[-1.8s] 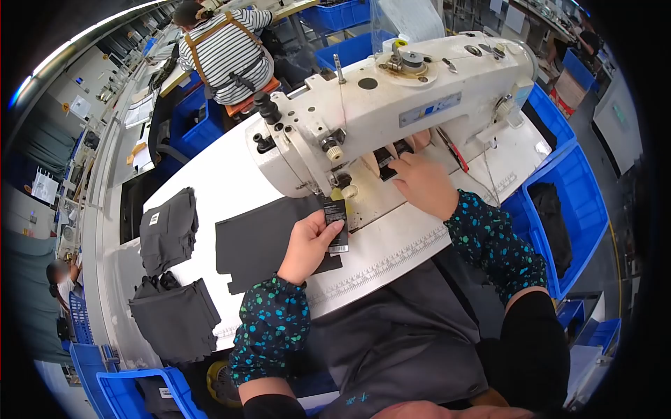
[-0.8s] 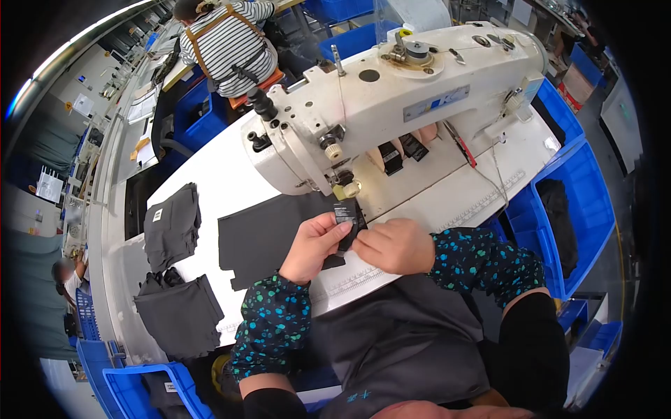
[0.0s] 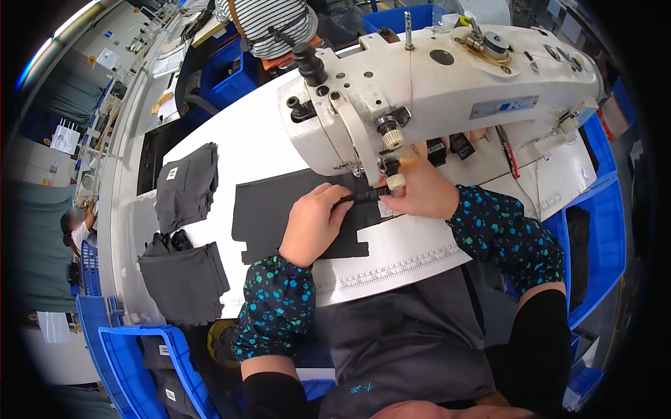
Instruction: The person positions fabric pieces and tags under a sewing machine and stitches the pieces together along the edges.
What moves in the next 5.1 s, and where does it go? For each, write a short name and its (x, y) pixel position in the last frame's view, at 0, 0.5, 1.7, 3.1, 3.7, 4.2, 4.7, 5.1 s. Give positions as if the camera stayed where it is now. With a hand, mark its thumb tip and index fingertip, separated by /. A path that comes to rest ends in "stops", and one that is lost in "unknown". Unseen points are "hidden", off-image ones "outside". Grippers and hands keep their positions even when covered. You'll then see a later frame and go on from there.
black printed garment tags: (363, 196) (363, 201) (375, 214) (364, 202) (350, 195) (340, 189) stops
left hand: (346, 204)/(345, 196) (351, 207)/(351, 199) (364, 214)/(357, 208) (359, 204)/(354, 200) (353, 190)/(344, 185) (352, 188)/(346, 178) stops
right hand: (384, 202)/(396, 191) (390, 204)/(399, 192) (385, 222)/(386, 212) (380, 222)/(378, 211) (386, 233)/(388, 224) (385, 234)/(388, 224) (385, 232)/(384, 224) (383, 210)/(382, 200)

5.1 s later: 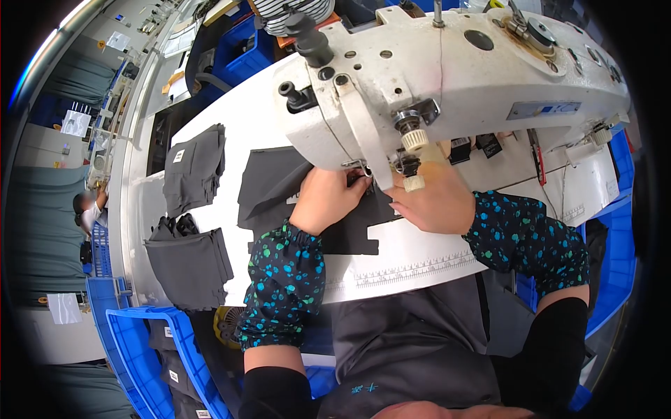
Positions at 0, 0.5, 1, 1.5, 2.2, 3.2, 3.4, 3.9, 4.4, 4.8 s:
dark grey fabric panel: (300, 202) (316, 205) (309, 205) (309, 206) (305, 198) (306, 196) (306, 196) (302, 190) (298, 176) (295, 180)
left hand: (364, 180)/(361, 168) (338, 174)/(315, 152) (354, 207)/(368, 183) (366, 207)/(376, 187) (366, 199)/(373, 184) (367, 208)/(376, 191) (367, 209)/(376, 192) (362, 203)/(375, 189) (356, 183)/(368, 170) (334, 188)/(332, 178)
right hand: (398, 206)/(398, 196) (399, 206)/(401, 200) (401, 205)/(402, 196) (401, 205)/(405, 200) (403, 209)/(402, 200) (403, 202)/(398, 196) (404, 201)/(397, 193) (403, 197)/(399, 191) (404, 191)/(415, 189) (399, 205)/(401, 199)

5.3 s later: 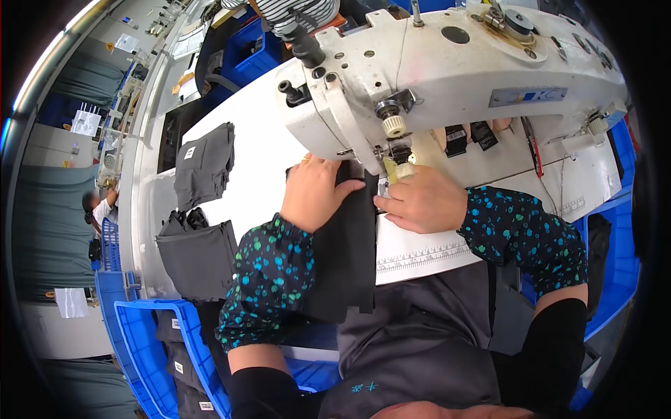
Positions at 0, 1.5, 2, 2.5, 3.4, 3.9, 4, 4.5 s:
dark grey fabric panel: (335, 241) (358, 241) (359, 237) (349, 228) (352, 239) (349, 228) (347, 220) (357, 219)
left hand: (355, 176)/(341, 168) (366, 176)/(365, 171) (367, 170)/(363, 163) (391, 276)/(386, 232) (379, 297)/(385, 293) (382, 284)/(383, 279) (377, 278)/(378, 272) (359, 146)/(350, 125)
right hand: (391, 217)/(386, 206) (400, 214)/(392, 206) (400, 208)/(393, 203) (410, 268)/(398, 258) (416, 306)/(407, 297) (415, 290)/(406, 281) (415, 282)/(406, 273) (412, 272)/(404, 263)

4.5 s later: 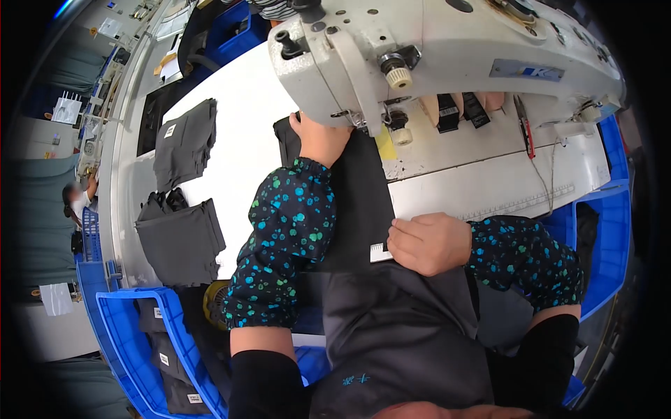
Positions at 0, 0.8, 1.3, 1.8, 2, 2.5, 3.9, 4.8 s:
dark grey fabric panel: (346, 194) (335, 154) (326, 134) (307, 125) (301, 117) (300, 111) (309, 190) (308, 187)
left hand: (347, 121)/(338, 100) (334, 85)/(332, 76) (325, 84)/(324, 75) (344, 143)/(347, 135) (340, 130)/(345, 117) (334, 125)/(341, 111) (358, 155)/(346, 150) (358, 150)/(351, 151)
right hand: (404, 249)/(397, 239) (389, 181)/(383, 174) (385, 162)/(386, 161) (380, 172)/(377, 158) (379, 165)/(373, 146) (379, 168)/(373, 149) (386, 197)/(371, 187) (386, 193)/(377, 186)

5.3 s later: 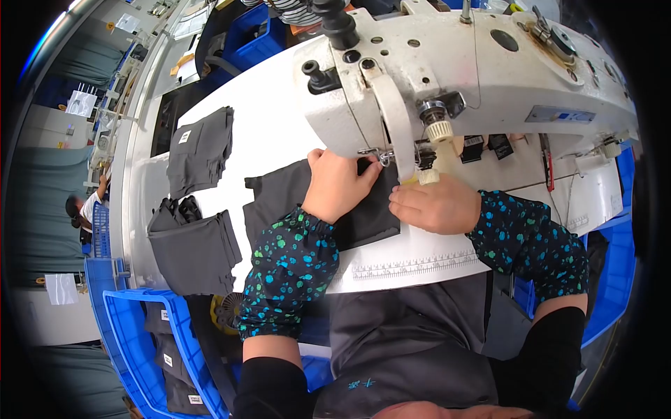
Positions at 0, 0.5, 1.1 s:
left hand: (377, 166)/(373, 160) (375, 159)/(372, 144) (378, 225)/(378, 190)
right hand: (408, 213)/(401, 208) (411, 207)/(403, 202) (413, 236)/(412, 229)

